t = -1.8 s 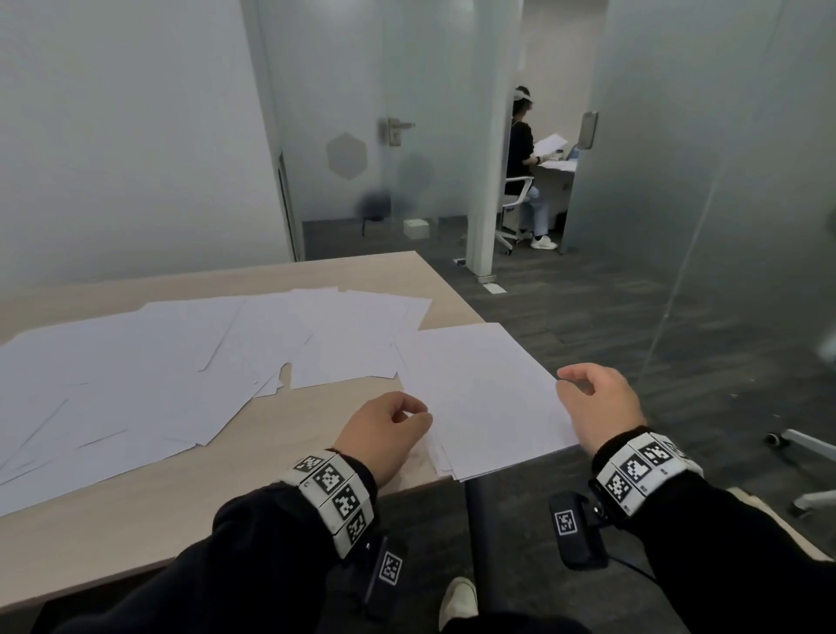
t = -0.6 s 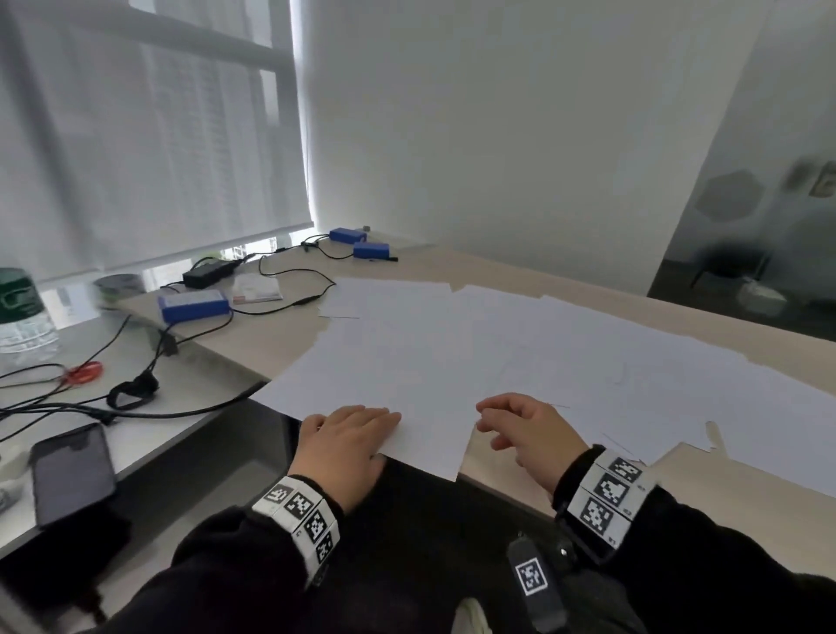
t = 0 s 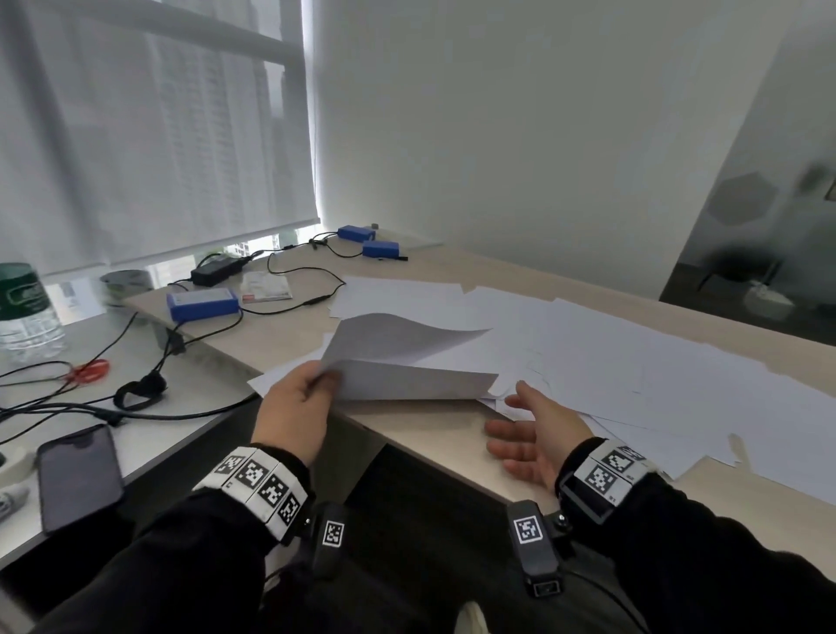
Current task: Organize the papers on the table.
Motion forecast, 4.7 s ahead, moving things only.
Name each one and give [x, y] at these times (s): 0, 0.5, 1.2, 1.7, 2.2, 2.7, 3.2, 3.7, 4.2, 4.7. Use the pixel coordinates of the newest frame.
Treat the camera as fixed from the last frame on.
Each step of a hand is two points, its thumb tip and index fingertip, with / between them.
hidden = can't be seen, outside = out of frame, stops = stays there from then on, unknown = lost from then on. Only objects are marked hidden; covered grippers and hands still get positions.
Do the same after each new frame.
bunch of white paper sheets: [405, 359] [443, 324] [529, 211] [569, 311] [568, 410] [524, 432] [507, 436] [497, 451] [471, 475] [455, 458]
left hand: [334, 368]/[348, 365] [365, 311]/[382, 325] [418, 266]/[401, 235] [444, 429]/[429, 377] [471, 479]/[442, 421] [431, 459]/[448, 427] [422, 449]/[432, 418] [400, 432]/[364, 402] [411, 453]/[411, 470] [382, 437]/[372, 453]
right hand: [516, 382]/[503, 402] [511, 334]/[484, 351] [699, 242]/[574, 245] [652, 307]/[621, 327] [627, 417]/[654, 405] [603, 428]/[605, 427] [518, 439]/[521, 426] [517, 473]/[511, 423] [504, 496]/[489, 437] [516, 470]/[526, 414]

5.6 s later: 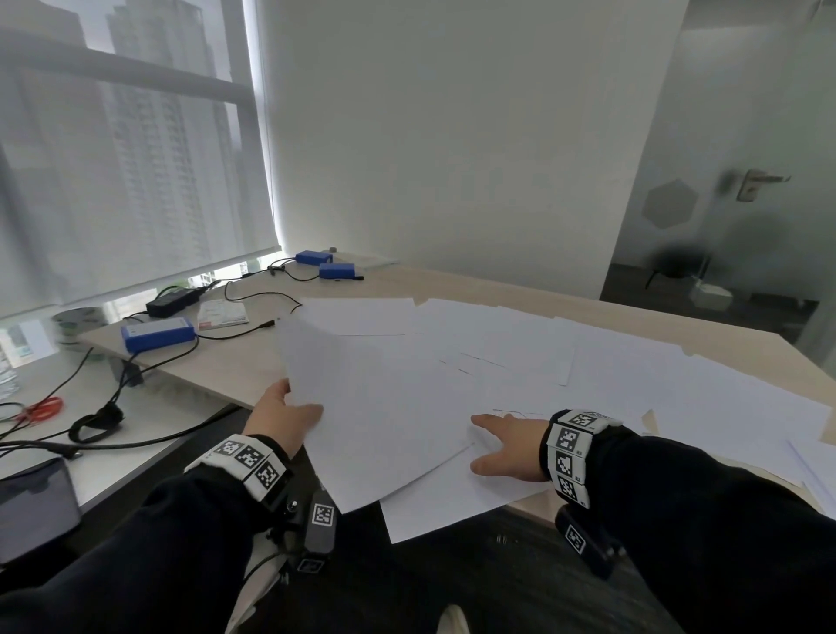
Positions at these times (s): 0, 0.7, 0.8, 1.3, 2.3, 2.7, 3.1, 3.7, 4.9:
bunch of white paper sheets: [379, 405] [277, 250] [261, 226] [367, 266] [614, 387] [631, 377] [622, 383] [633, 463] [734, 388]
left hand: [319, 407]/[313, 388] [218, 312]/[220, 288] [200, 291]/[198, 268] [310, 308]/[300, 291] [522, 395]/[521, 386] [550, 389]/[541, 394] [519, 378]/[518, 383] [580, 401]/[566, 398] [668, 384]/[643, 357]
right hand: [470, 462]/[476, 412] [474, 466]/[476, 421] [474, 463]/[475, 421] [566, 317]/[522, 350] [764, 389]/[760, 397] [792, 369]/[782, 373] [813, 394]/[802, 395] [789, 432]/[793, 435] [808, 436]/[815, 419]

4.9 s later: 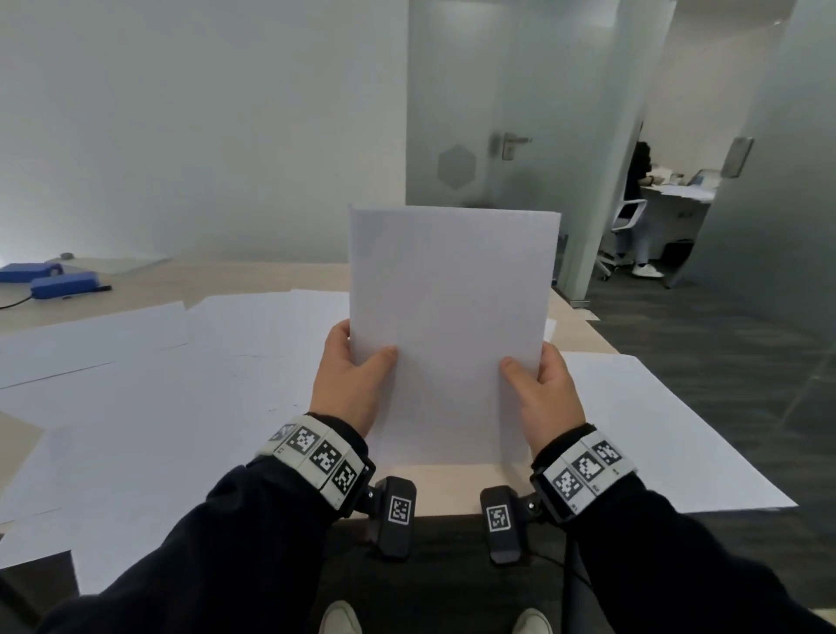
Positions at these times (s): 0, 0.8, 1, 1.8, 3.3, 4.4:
bunch of white paper sheets: [451, 333] [466, 326] [482, 332] [655, 432] hidden hidden
bunch of white paper sheets: hidden hidden hidden hidden [145, 512] [123, 486]
left hand: [394, 346]/[375, 323] [391, 409]/[400, 392] [396, 414]/[414, 404] [612, 456]/[596, 438] [34, 560]/outside [9, 522]/[25, 543]
right hand: [508, 359]/[511, 344] [515, 427]/[512, 393] [535, 431]/[534, 395] [743, 462]/[729, 439] [187, 540]/[222, 470] [228, 498]/[220, 472]

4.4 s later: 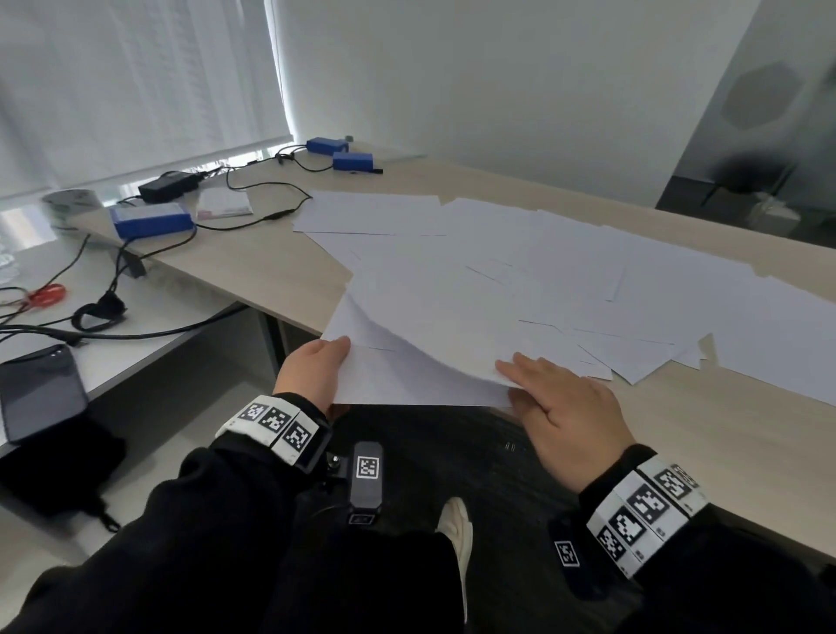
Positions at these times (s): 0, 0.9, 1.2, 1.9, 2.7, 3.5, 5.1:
bunch of white paper sheets: [425, 340] [443, 376] [477, 307] [618, 308] [616, 361] [670, 380] [746, 349]
left hand: [346, 333]/[351, 353] [383, 374]/[396, 368] [392, 321]/[428, 319] [527, 308]/[518, 305] [522, 332]/[529, 334] [591, 350]/[585, 383] [589, 235]/[610, 230]
right hand: [519, 389]/[496, 362] [530, 441]/[483, 396] [550, 365]/[531, 375] [714, 346]/[697, 351] [740, 398]/[718, 390] [713, 406]/[705, 398] [780, 423]/[767, 410]

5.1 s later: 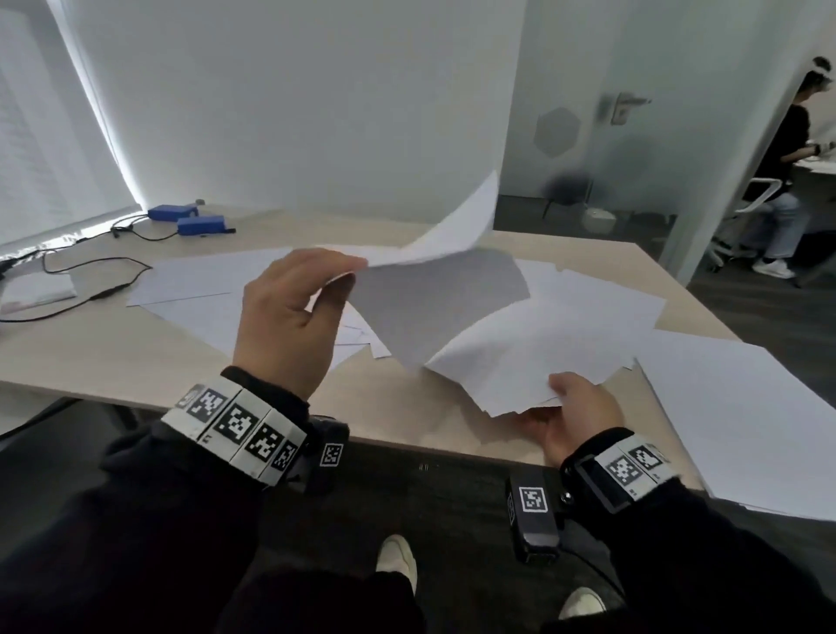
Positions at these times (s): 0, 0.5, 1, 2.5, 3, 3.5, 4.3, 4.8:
bunch of white paper sheets: [490, 333] [505, 372] [507, 363] [469, 370] [471, 373] [462, 378] [467, 362] [458, 386]
left hand: [338, 271]/[356, 264] [452, 393]/[483, 385] [477, 395]/[485, 392] [451, 426]/[464, 408] [439, 399]/[441, 404] [411, 401]/[454, 395] [386, 322]/[399, 342] [547, 458]/[538, 415]
right hand: [545, 382]/[536, 375] [550, 372]/[535, 374] [555, 366]/[546, 370] [549, 373]/[534, 366] [554, 381]/[546, 385] [554, 384]/[541, 384] [559, 375]/[545, 381] [540, 378]/[529, 382]

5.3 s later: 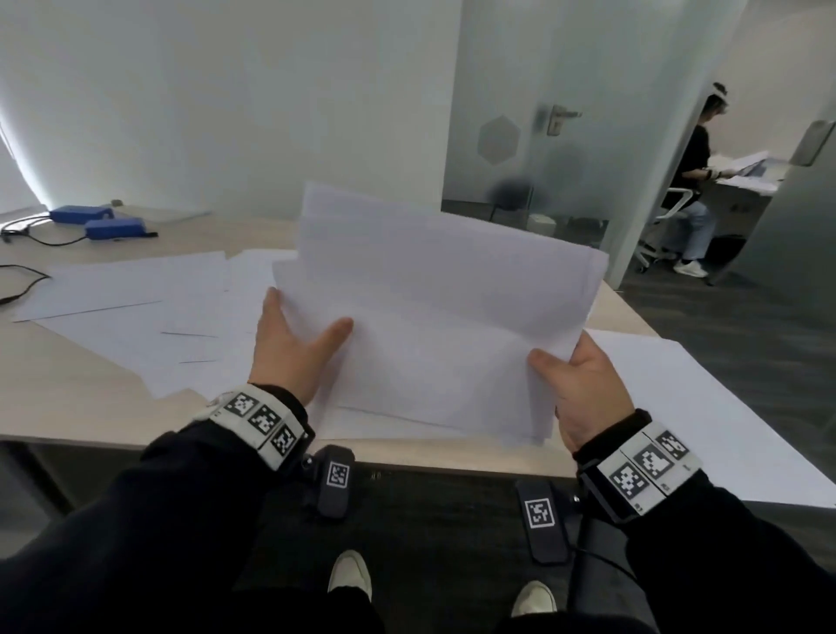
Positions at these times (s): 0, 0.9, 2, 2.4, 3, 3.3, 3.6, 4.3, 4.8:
bunch of white paper sheets: [438, 320] [447, 328] [599, 393] [772, 420] [719, 429] [698, 423] [689, 417] [680, 412] [682, 405]
left hand: [349, 319]/[283, 290] [336, 348]/[340, 329] [455, 342]/[467, 329] [640, 420]/[606, 382] [683, 500]/[638, 433] [684, 503]/[626, 425] [672, 497]/[630, 428] [657, 480]/[625, 426] [592, 488]/[577, 429]
right hand: [528, 352]/[524, 327] [512, 374]/[515, 369] [697, 455]/[683, 453] [806, 489]/[805, 487] outside [826, 469]/[802, 463] [816, 455]/[792, 462] [818, 462]/[782, 458] [694, 438]/[677, 418]

